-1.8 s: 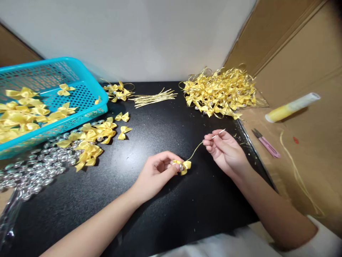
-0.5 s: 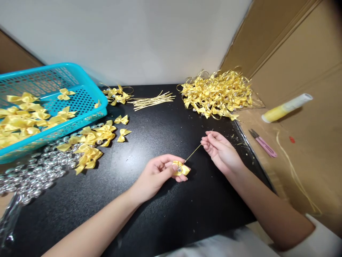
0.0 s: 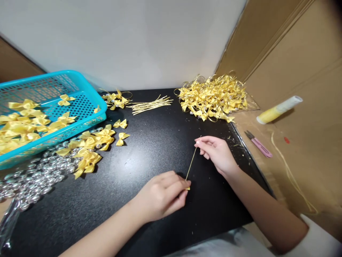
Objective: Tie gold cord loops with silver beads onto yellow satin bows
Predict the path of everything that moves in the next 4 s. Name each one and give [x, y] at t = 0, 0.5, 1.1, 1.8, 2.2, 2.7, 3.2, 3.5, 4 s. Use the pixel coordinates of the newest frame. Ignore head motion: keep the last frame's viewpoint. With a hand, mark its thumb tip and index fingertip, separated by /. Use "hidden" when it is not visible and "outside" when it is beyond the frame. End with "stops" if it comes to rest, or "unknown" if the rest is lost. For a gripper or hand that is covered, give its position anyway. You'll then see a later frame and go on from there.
yellow satin bow with silver bead: [188, 188] [188, 181] [181, 173] [182, 173] [180, 173] [178, 172] stops
needle with yellow thread: [197, 146] [184, 147] [175, 138] [174, 137] [175, 141] stops
short gold cord: hidden hidden hidden hidden hidden hidden [142, 93] [163, 150] [176, 161]
left hand: [186, 191]/[193, 188] [185, 181]/[186, 173] [182, 179]/[184, 169] [181, 178]/[185, 166] [182, 180]/[185, 163] [178, 180]/[180, 176] [177, 178]/[179, 175] [171, 172]/[163, 150] [167, 166]/[166, 167]
right hand: [195, 142]/[195, 142] [179, 145]/[177, 146] [170, 138]/[175, 133] [171, 136]/[175, 136] [163, 113]/[163, 110] [152, 104]/[152, 107] [157, 92]/[154, 95] [181, 140]/[177, 143] [189, 159]/[180, 157]

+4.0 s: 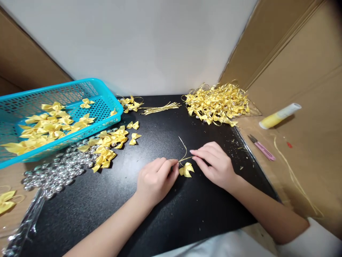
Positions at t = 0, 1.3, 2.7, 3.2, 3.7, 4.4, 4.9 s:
short gold cord: [185, 159] [184, 164] [187, 173] [194, 187] [194, 188] [198, 190] [183, 176]
left hand: [176, 164]/[175, 165] [180, 162]/[178, 164] [182, 170]/[181, 164] [183, 172]/[192, 163] [184, 174]/[192, 164] [186, 178]/[197, 170] [182, 171]/[184, 164]
right hand: [197, 157]/[188, 155] [188, 170]/[194, 168] [189, 171]/[194, 170] [192, 173]/[192, 181] [192, 173]/[195, 184] [191, 176]/[200, 187] [190, 175]/[199, 180]

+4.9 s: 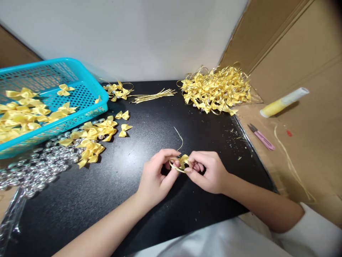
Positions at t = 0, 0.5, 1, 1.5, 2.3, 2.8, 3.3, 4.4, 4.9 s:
short gold cord: [178, 169] [185, 173] [186, 175] [183, 169] [184, 167] [181, 173] [186, 174] [189, 172] [184, 167]
left hand: [177, 164]/[179, 156] [180, 163]/[179, 163] [185, 165]/[183, 167] [181, 162]/[175, 163] [180, 162]/[176, 163] [180, 163]/[175, 164] [183, 166]/[182, 163] [180, 163]/[180, 166] [185, 166]/[183, 165]
right hand: [185, 168]/[195, 173] [187, 158]/[188, 168] [187, 161]/[192, 172] [187, 164]/[190, 167] [188, 159]/[186, 170] [184, 165]/[184, 164] [187, 162]/[187, 170] [187, 161]/[191, 168] [185, 161]/[189, 170]

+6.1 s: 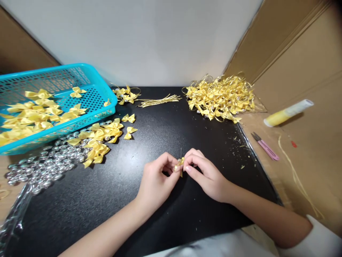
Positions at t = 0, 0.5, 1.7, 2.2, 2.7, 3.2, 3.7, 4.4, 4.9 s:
yellow satin bow with silver bead: [181, 165] [173, 158] [177, 167] [185, 172] [181, 165] stops
needle with yellow thread: [181, 153] [188, 169] [190, 170] [202, 148] [191, 161] [190, 165] stops
short gold cord: [178, 166] [165, 159] [166, 163] [174, 168] [169, 159] [170, 161] [171, 166] [170, 160] [171, 163]
left hand: [181, 167]/[178, 171] [176, 159]/[173, 154] [177, 169]/[180, 165] [187, 174]/[188, 168] [181, 167]/[180, 157] [182, 167]/[180, 161] [184, 171]/[183, 166] [180, 167]/[177, 164] [183, 167]/[178, 168]
right hand: [186, 167]/[186, 175] [197, 178]/[198, 185] [192, 157]/[193, 158] [203, 141]/[205, 145] [197, 161]/[196, 165] [194, 164]/[193, 169] [191, 166]/[191, 171] stops

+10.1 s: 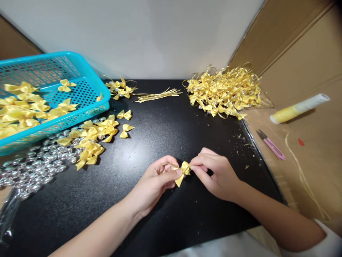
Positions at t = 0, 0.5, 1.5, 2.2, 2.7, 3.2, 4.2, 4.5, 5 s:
yellow satin bow with silver bead: [183, 171] [183, 172] [184, 172] [183, 170] [182, 169] [184, 169] [177, 162] stops
needle with yellow thread: hidden hidden [176, 169] [174, 168] [176, 172] [182, 171] [188, 162] [191, 165] [192, 161]
short gold cord: [168, 168] [168, 168] [166, 171] [165, 171] [170, 174] [176, 173] [165, 163] stops
left hand: [186, 170]/[176, 171] [186, 171]/[178, 172] [186, 172]/[176, 172] [184, 168]/[173, 169] [185, 170]/[174, 170] [183, 171]/[178, 175] [179, 162]/[169, 163] stops
right hand: [194, 164]/[191, 173] [195, 165]/[192, 173] [194, 164]/[191, 174] [192, 164]/[191, 172] [188, 173]/[183, 174] [188, 167]/[184, 174] [198, 170]/[200, 170] [200, 169]/[201, 168] [202, 163]/[203, 163]

